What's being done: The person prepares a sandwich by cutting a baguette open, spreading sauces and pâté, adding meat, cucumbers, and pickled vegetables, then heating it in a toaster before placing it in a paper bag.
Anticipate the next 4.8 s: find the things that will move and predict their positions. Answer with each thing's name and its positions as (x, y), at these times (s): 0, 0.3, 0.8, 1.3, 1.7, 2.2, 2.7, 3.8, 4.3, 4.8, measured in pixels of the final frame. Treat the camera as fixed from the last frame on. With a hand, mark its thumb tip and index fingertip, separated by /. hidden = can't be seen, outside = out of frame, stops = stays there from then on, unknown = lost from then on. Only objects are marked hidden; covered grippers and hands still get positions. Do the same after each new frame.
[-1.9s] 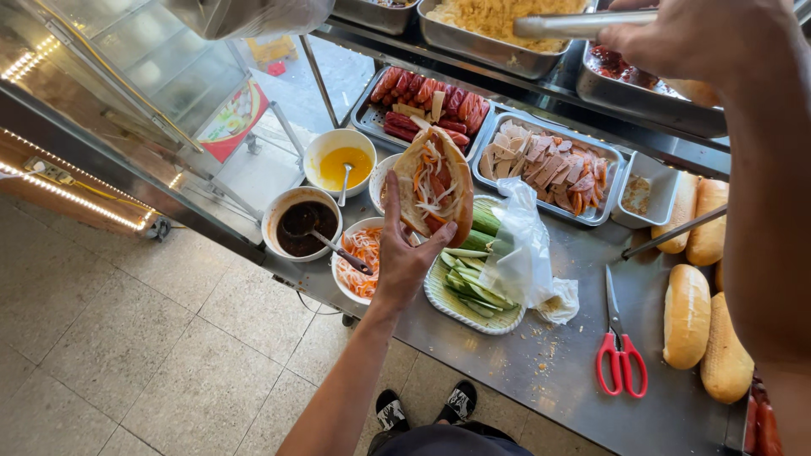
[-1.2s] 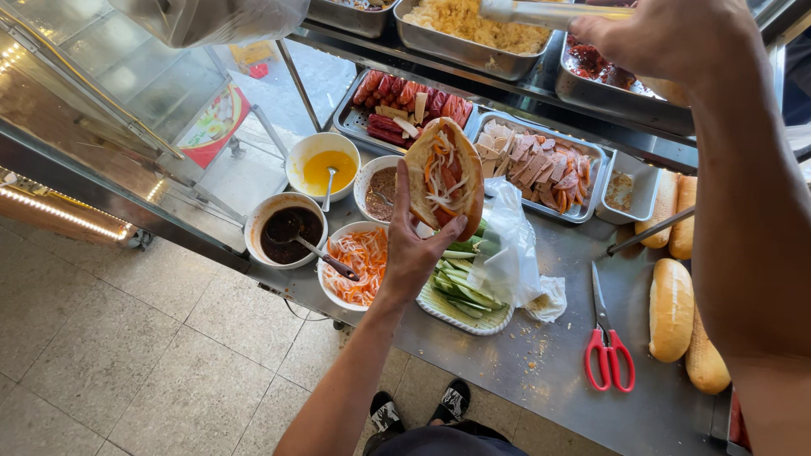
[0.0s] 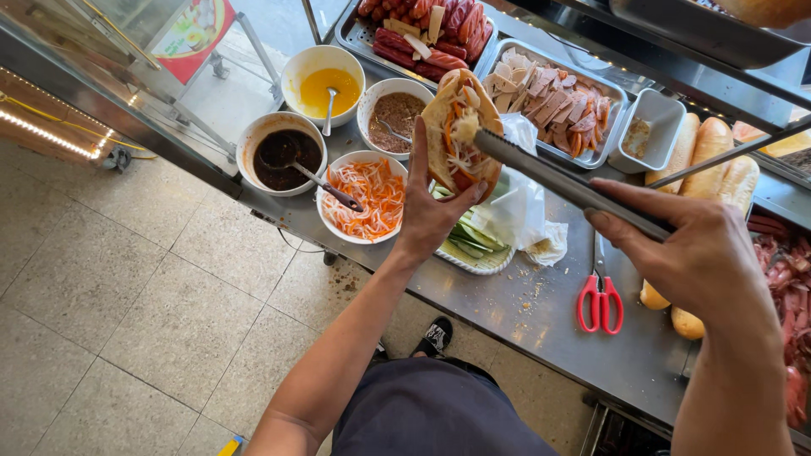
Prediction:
filled baguette sandwich: (461, 136) (462, 144) (458, 161) (469, 174) (485, 190) (439, 198) (255, 240) (239, 164) (224, 171) (208, 200)
metal tongs: (570, 186) (572, 188) (554, 206) (547, 215) (545, 215) (582, 256) (593, 273) stops
ladle with brown handle: (313, 177) (313, 177) (313, 177) (313, 177) (313, 177) (313, 177) (307, 191) (281, 144) (265, 128) (269, 162)
clump of shredded meat floss: (465, 129) (465, 162) (454, 168) (469, 183) (485, 199) (440, 202) (256, 246) (241, 166) (228, 174) (211, 204)
left hand: (482, 191)/(416, 114) (478, 191)/(422, 120) (457, 195)/(417, 136) (460, 211)/(429, 154) (460, 224)/(445, 168) (415, 237)/(395, 185) (241, 284)/(210, 241) (225, 200)/(200, 156) (210, 221)/(180, 164) (191, 254)/(169, 198)
right hand: (599, 226)/(610, 191) (596, 231)/(609, 189) (576, 251)/(587, 203) (570, 258)/(580, 221) (571, 262)/(583, 222) (579, 287)/(602, 280) (338, 215)/(355, 190) (371, 141)/(372, 138) (382, 153)/(387, 149) (352, 186)/(357, 173)

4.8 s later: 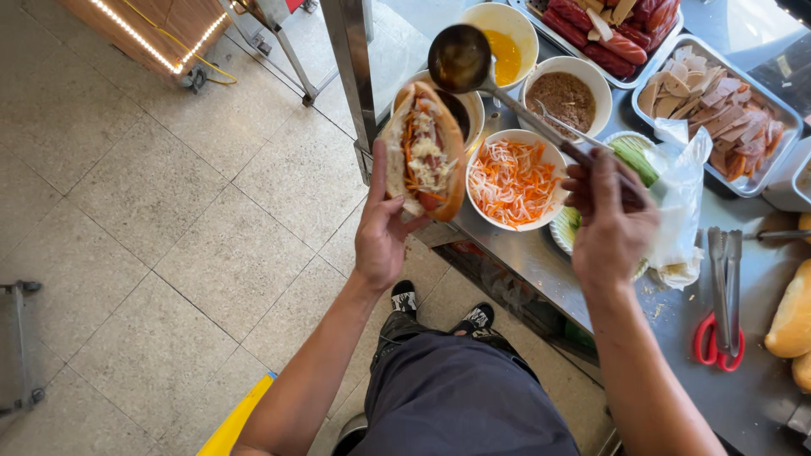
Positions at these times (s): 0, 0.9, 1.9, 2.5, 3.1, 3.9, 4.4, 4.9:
filled baguette sandwich: (424, 151) outside outside outside outside outside hidden hidden
ladle with brown handle: (539, 124) (456, 153) stops
clump of shredded meat floss: (427, 156) outside outside hidden hidden hidden hidden hidden
left hand: (398, 204)/(381, 140) (787, 387)/outside outside outside outside outside outside outside
right hand: (604, 167)/(596, 152) outside/(810, 376) outside outside outside outside outside outside

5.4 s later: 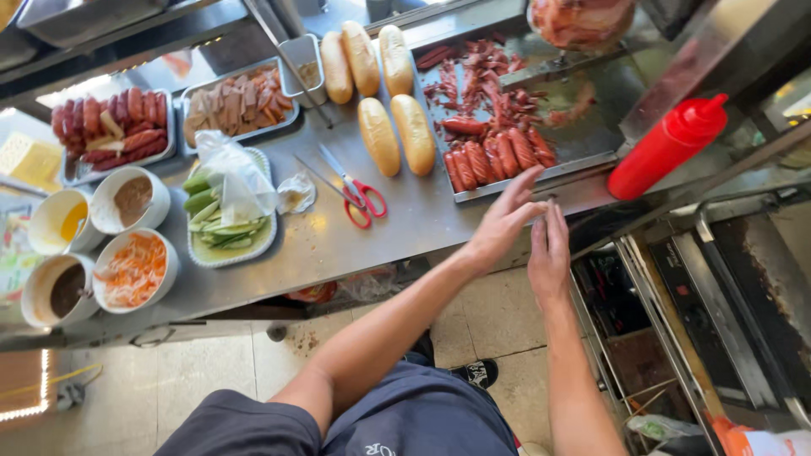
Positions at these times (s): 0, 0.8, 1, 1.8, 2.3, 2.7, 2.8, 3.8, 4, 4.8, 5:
metal tongs: (329, 182) (329, 182) (315, 171) (315, 177) (304, 170) (257, 180) stops
red-handled scissors: (351, 185) (351, 185) (351, 185) (351, 185) (351, 185) (367, 185) (375, 191) (274, 245) (271, 251) (278, 219) (302, 228)
golden-brown baguette: hidden hidden hidden (247, 224) (202, 252) (189, 258) (184, 244) (187, 197) (176, 194) (218, 207) (218, 206)
right hand: (542, 225)/(554, 202) (341, 175)/(347, 172) (309, 193)/(319, 186) (310, 203)/(317, 195) (322, 212)/(334, 197) (351, 217)/(354, 190) (356, 224)/(361, 198) (216, 270)/(228, 273) (213, 277)/(226, 277) (220, 224)/(232, 246) (258, 238)/(276, 241)

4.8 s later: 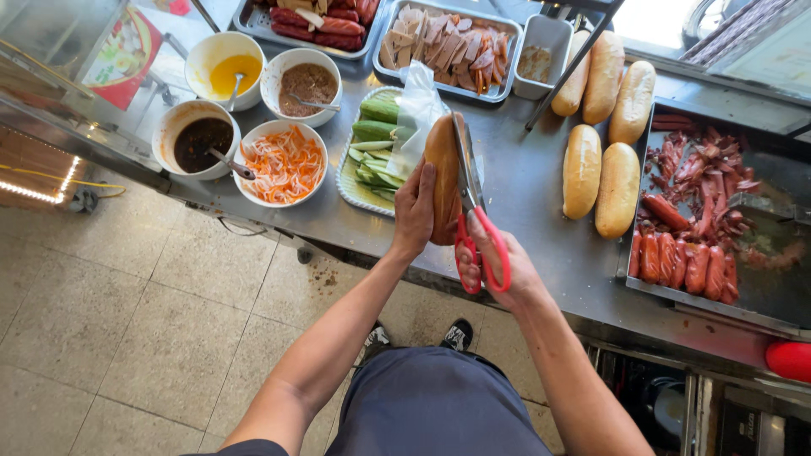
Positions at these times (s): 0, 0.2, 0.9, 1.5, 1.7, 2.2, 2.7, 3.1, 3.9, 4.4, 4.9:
red-handled scissors: (473, 213) (475, 226) (521, 208) stops
golden-brown baguette: (442, 177) (424, 166) (426, 195) (322, 198) (320, 170) (257, 118) (181, 121) (162, 125) (167, 128) (170, 126) (179, 101)
metal butter spoon: (236, 91) (236, 91) (236, 91) (236, 91) (236, 91) (236, 91) (236, 91) (233, 72) (245, 82) (236, 84) (220, 73)
left hand: (430, 167)/(433, 150) (404, 154)/(406, 154) (426, 226)/(409, 176) (296, 205)/(297, 178) (305, 209)/(300, 153) (250, 150)/(223, 103) (233, 168)/(151, 118) (209, 176)/(128, 120) (214, 177)/(139, 120) (216, 177)/(142, 118) (227, 155)/(149, 89)
right hand: (473, 214)/(458, 235) (479, 237)/(475, 241) (430, 209)/(463, 139) (354, 200)/(358, 142) (325, 190)/(317, 133) (281, 147)/(276, 66) (229, 121)/(214, 73) (232, 82)/(231, 75) (253, 70)/(255, 75) (250, 75)/(251, 79) (252, 74)/(246, 72)

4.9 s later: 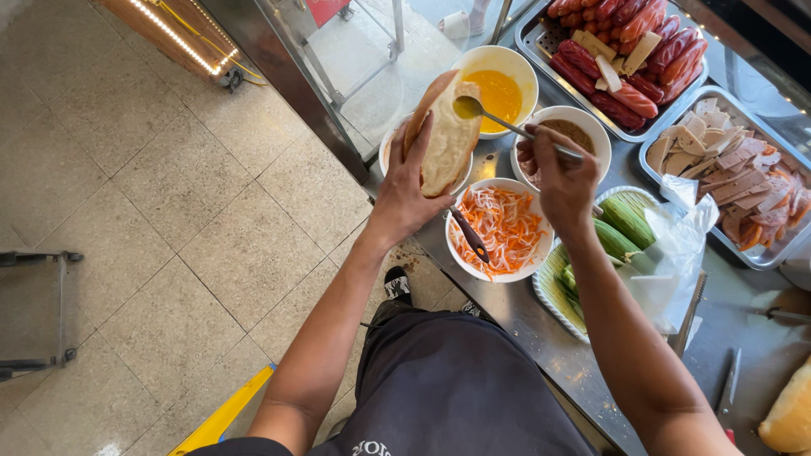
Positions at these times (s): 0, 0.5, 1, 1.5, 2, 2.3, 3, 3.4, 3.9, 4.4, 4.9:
golden-brown baguette: (444, 134) (470, 130) (446, 126) (467, 139) (490, 144) (490, 145) (529, 123) (537, 147) (512, 126) (499, 137) (655, 250)
metal butter spoon: (507, 125) (550, 106) (523, 116) hidden hidden hidden hidden (492, 120) stops
metal pâté spoon: (593, 206) (593, 206) (593, 206) (593, 206) (573, 201) (566, 190) (545, 194) (621, 150) (533, 203) (601, 179) (567, 165)
left hand: (454, 205)/(427, 113) (469, 205)/(451, 113) (451, 196)/(432, 103) (472, 214)/(451, 117) (493, 216)/(476, 124) (490, 218)/(477, 126) (520, 207)/(519, 103) (510, 228)/(520, 128) (506, 197)/(494, 97) (494, 220)/(478, 111) (600, 330)/(639, 216)
right hand: (539, 142)/(530, 133) (571, 135)/(562, 120) (541, 159)/(537, 143) (577, 197)/(606, 169) (579, 211)/(579, 204) (579, 210)/(576, 202) (552, 243)/(554, 229) (670, 170)/(655, 162) (549, 254)/(549, 239) (627, 196)/(618, 190) (744, 357)/(749, 342)

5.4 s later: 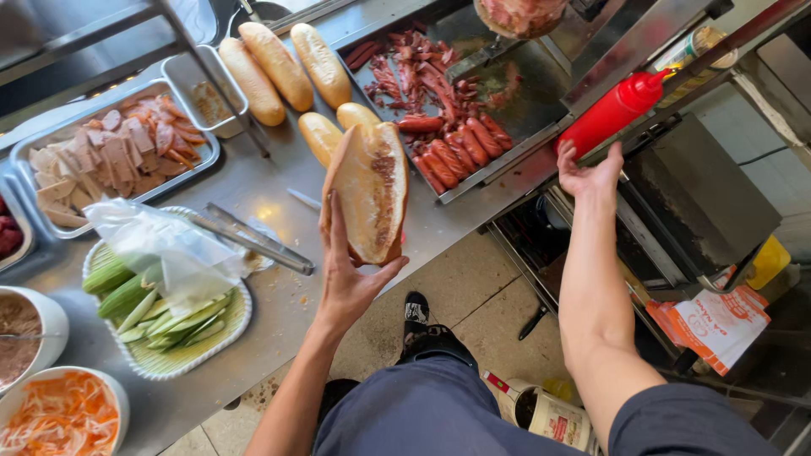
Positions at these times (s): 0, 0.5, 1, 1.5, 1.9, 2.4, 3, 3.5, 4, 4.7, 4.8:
metal tongs: (253, 238) (253, 238) (253, 238) (253, 238) (253, 238) (253, 238) (226, 238) (106, 309) (106, 333) (196, 350) (202, 347)
golden-brown baguette: (366, 193) (426, 171) (418, 176) (429, 169) (465, 122) (319, 187) outside outside (1, 455) outside outside
red squeeze bottle: (611, 114) (555, 132) (553, 164) (579, 134) (601, 120) (567, 145) stops
left hand: (405, 262)/(327, 190) (452, 229)/(406, 159) (450, 232)/(399, 167) (458, 230)/(406, 161) (493, 187)/(433, 109) (381, 232)/(289, 196) (137, 429)/outside outside (116, 429)/outside (108, 448)/outside (108, 450)/outside
right hand: (619, 135)/(572, 149) (584, 123)/(568, 112) (504, 179)/(530, 148) (562, 138)/(566, 125) (632, 122)/(588, 115) (527, 139)/(500, 140) (243, 254)/(261, 245) (120, 318)/(103, 304) (119, 343)/(125, 319) (214, 364)/(199, 347) (215, 364)/(201, 347)

